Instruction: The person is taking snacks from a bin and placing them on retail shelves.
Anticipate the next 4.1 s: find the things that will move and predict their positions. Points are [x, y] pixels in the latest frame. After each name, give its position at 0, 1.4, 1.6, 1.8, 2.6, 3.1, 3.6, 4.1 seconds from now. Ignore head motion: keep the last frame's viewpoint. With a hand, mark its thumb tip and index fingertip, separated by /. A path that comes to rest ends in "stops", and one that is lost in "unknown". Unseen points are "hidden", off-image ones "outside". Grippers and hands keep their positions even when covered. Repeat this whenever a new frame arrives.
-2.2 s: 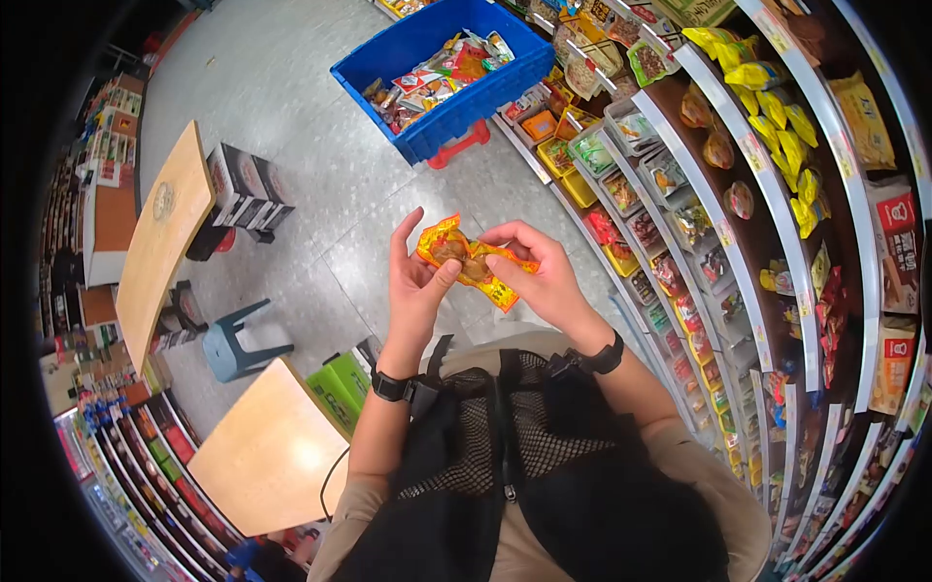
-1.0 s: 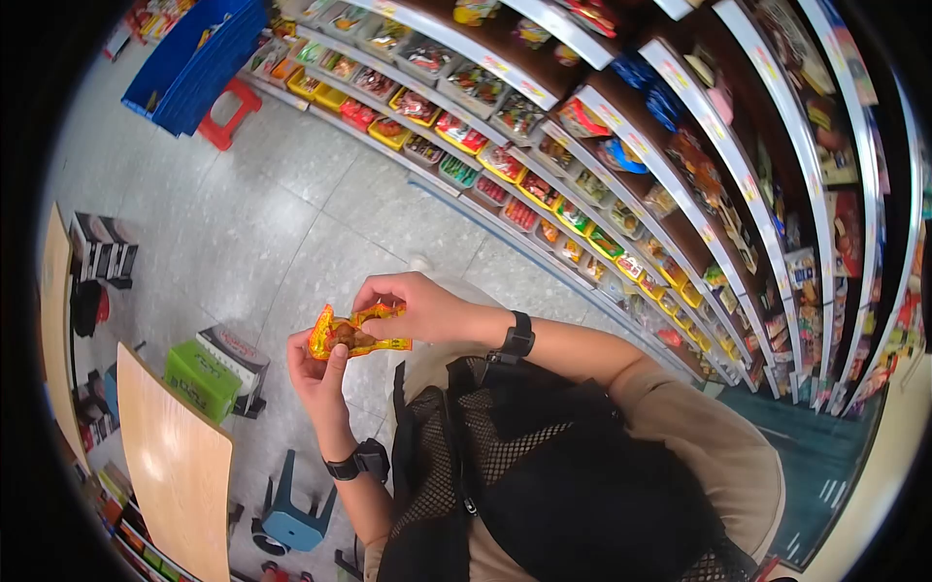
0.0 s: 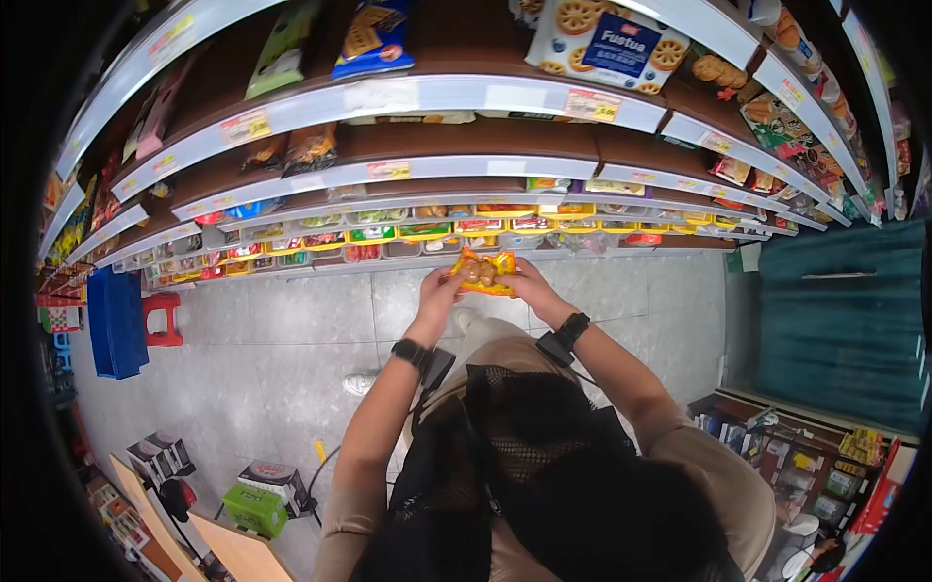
yellow-orange braised egg packet: [482, 272] [416, 251] [416, 251] [416, 251] [499, 212] [520, 207] [528, 216] [580, 209]
left hand: [463, 270]/[461, 270] [264, 438]/[269, 431] [266, 444]/[271, 437] [277, 449]/[284, 443] [510, 215]/[495, 207] [510, 208]/[496, 211] [522, 216]/[512, 221] [579, 214]/[579, 212]
right hand: [499, 276]/[497, 262] [296, 353]/[299, 349] [305, 346]/[309, 342] [335, 324]/[339, 319] [514, 207]/[516, 202] [516, 204]/[515, 199] [519, 214]/[519, 201] [591, 225]/[587, 204]

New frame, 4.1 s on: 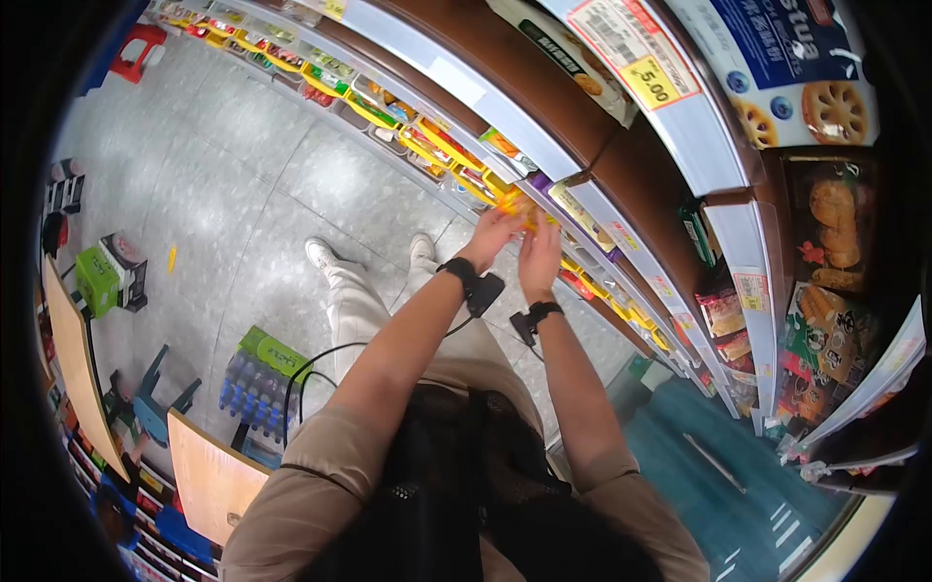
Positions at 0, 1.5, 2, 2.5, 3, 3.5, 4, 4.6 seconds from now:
left hand: [522, 212]/[525, 210] [116, 249]/[123, 247] [110, 253]/[116, 250] [64, 183]/[66, 184] unknown
right hand: [526, 233]/[540, 210] [285, 155]/[293, 159] [128, 68]/[130, 72] [143, 47]/[146, 47] unknown

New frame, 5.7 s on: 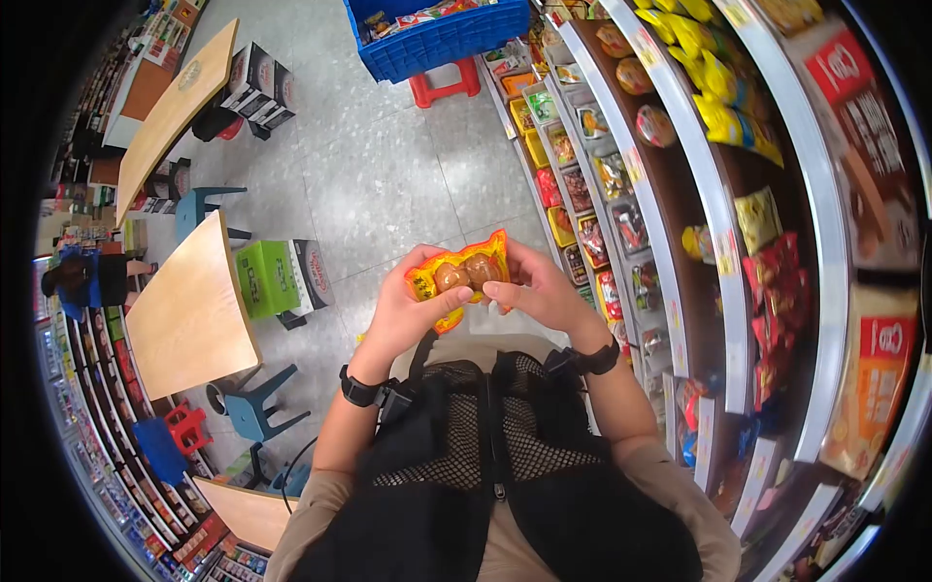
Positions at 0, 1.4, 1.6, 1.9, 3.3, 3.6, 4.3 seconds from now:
yellow-orange braised egg packet: [460, 274] outside outside outside [659, 553] [656, 537] hidden
left hand: [469, 291]/[453, 263] outside outside outside [653, 557]/[652, 547] [581, 534]/[578, 529] [476, 501]/[478, 497]
right hand: [489, 287]/[478, 263] outside outside outside [657, 546]/[652, 548] [655, 534]/[655, 532] [635, 506]/[633, 506]

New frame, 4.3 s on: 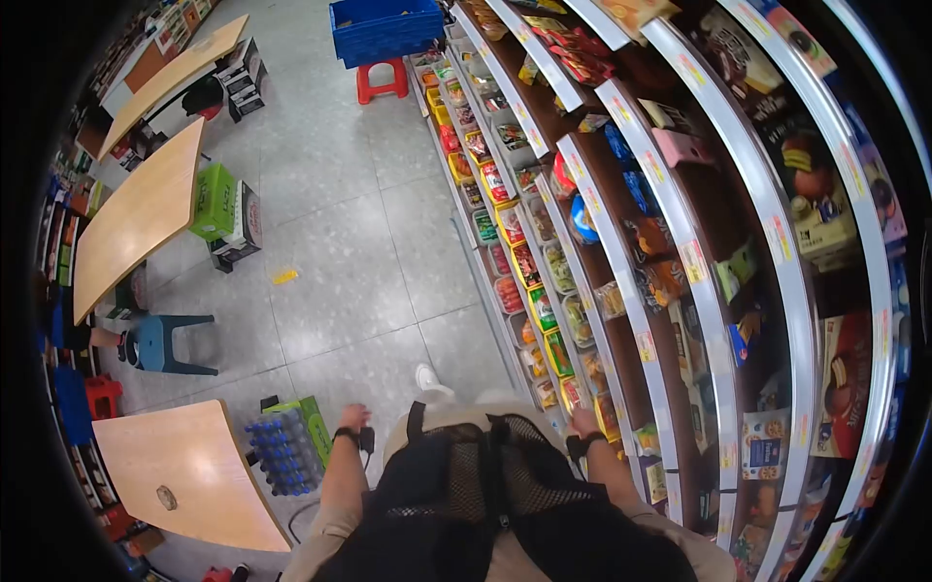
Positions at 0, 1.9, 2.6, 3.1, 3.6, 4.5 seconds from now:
green and white cracker packet: hidden [405, 8] [409, 10] [409, 21] outside outside
left hand: [364, 408]/[367, 407] [294, 98]/[295, 102] [387, 8]/[390, 11] [403, 15]/[403, 21] outside outside
right hand: [572, 408]/[571, 412] [435, 76]/[436, 80] [411, 6]/[414, 8] [405, 16]/[408, 19] outside outside

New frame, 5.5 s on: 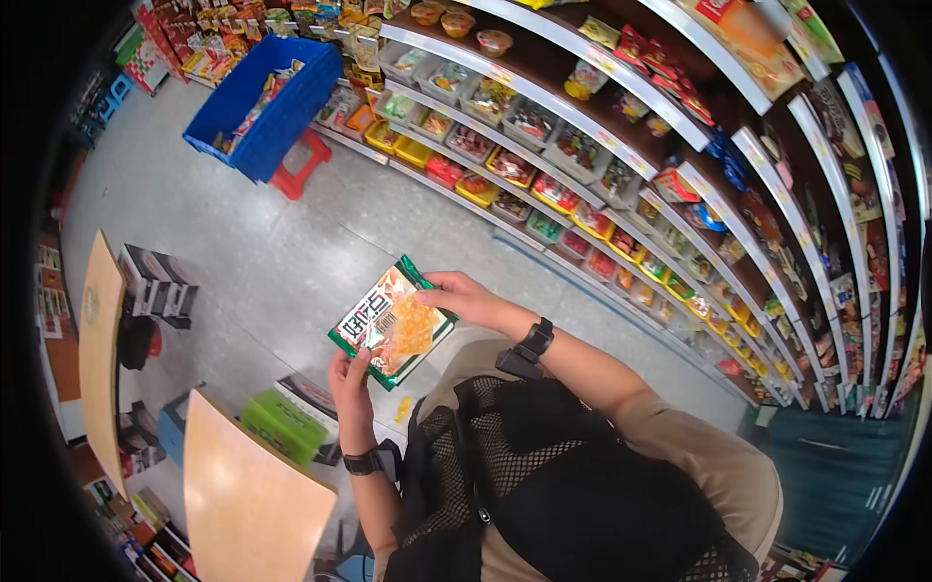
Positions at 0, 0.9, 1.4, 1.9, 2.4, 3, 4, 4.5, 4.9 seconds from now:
green and white cracker packet: [393, 322] [654, 392] [743, 404] [754, 438] [791, 405] [818, 337] [816, 329] [816, 329] hidden
left hand: [363, 350]/[363, 332] [645, 420]/[634, 407] [742, 422]/[733, 411] [752, 452]/[746, 447] [791, 423]/[792, 412] [819, 340]/[821, 329] [653, 454]/[650, 454] [641, 433]/[642, 432] [576, 454]/[572, 458]
right hand: [418, 295]/[404, 297] [689, 390]/[675, 383] [765, 397]/[755, 391] [769, 432]/[765, 421] [797, 407]/[796, 401] [823, 348]/[822, 340] [785, 348]/[783, 350] [729, 362]/[728, 360] [649, 271]/[648, 277]

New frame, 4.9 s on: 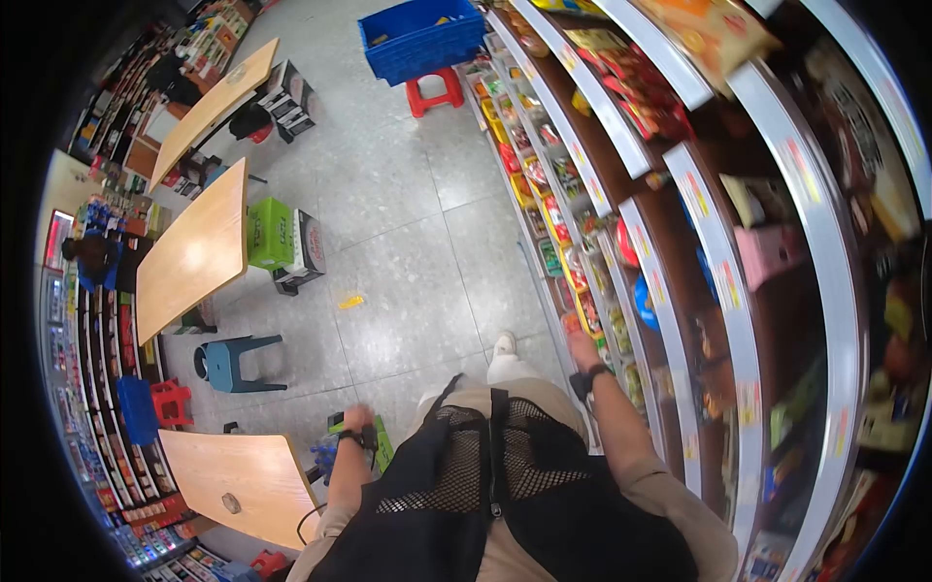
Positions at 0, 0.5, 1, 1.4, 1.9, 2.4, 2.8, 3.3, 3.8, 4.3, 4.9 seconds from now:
red spicy tofu sheet packet: hidden hidden [432, 22] [432, 22] [437, 28] [442, 31] [428, 9] outside [320, 4] [312, 0] outside
left hand: [371, 413]/[367, 413] [374, 303]/[380, 305] [345, 158]/[350, 161] [369, 44]/[374, 46] [400, 20]/[401, 24] [426, 21]/[426, 25] [410, 9]/[411, 11] outside [310, 12]/[313, 13] [300, 6]/[304, 4] outside
right hand: [572, 336]/[569, 343] [532, 249]/[530, 254] [512, 161]/[512, 166] [438, 54]/[434, 55] [446, 25]/[447, 29] [448, 34]/[458, 42] [435, 4]/[434, 7] outside [317, 0]/[322, 4] [313, 1]/[315, 6] outside

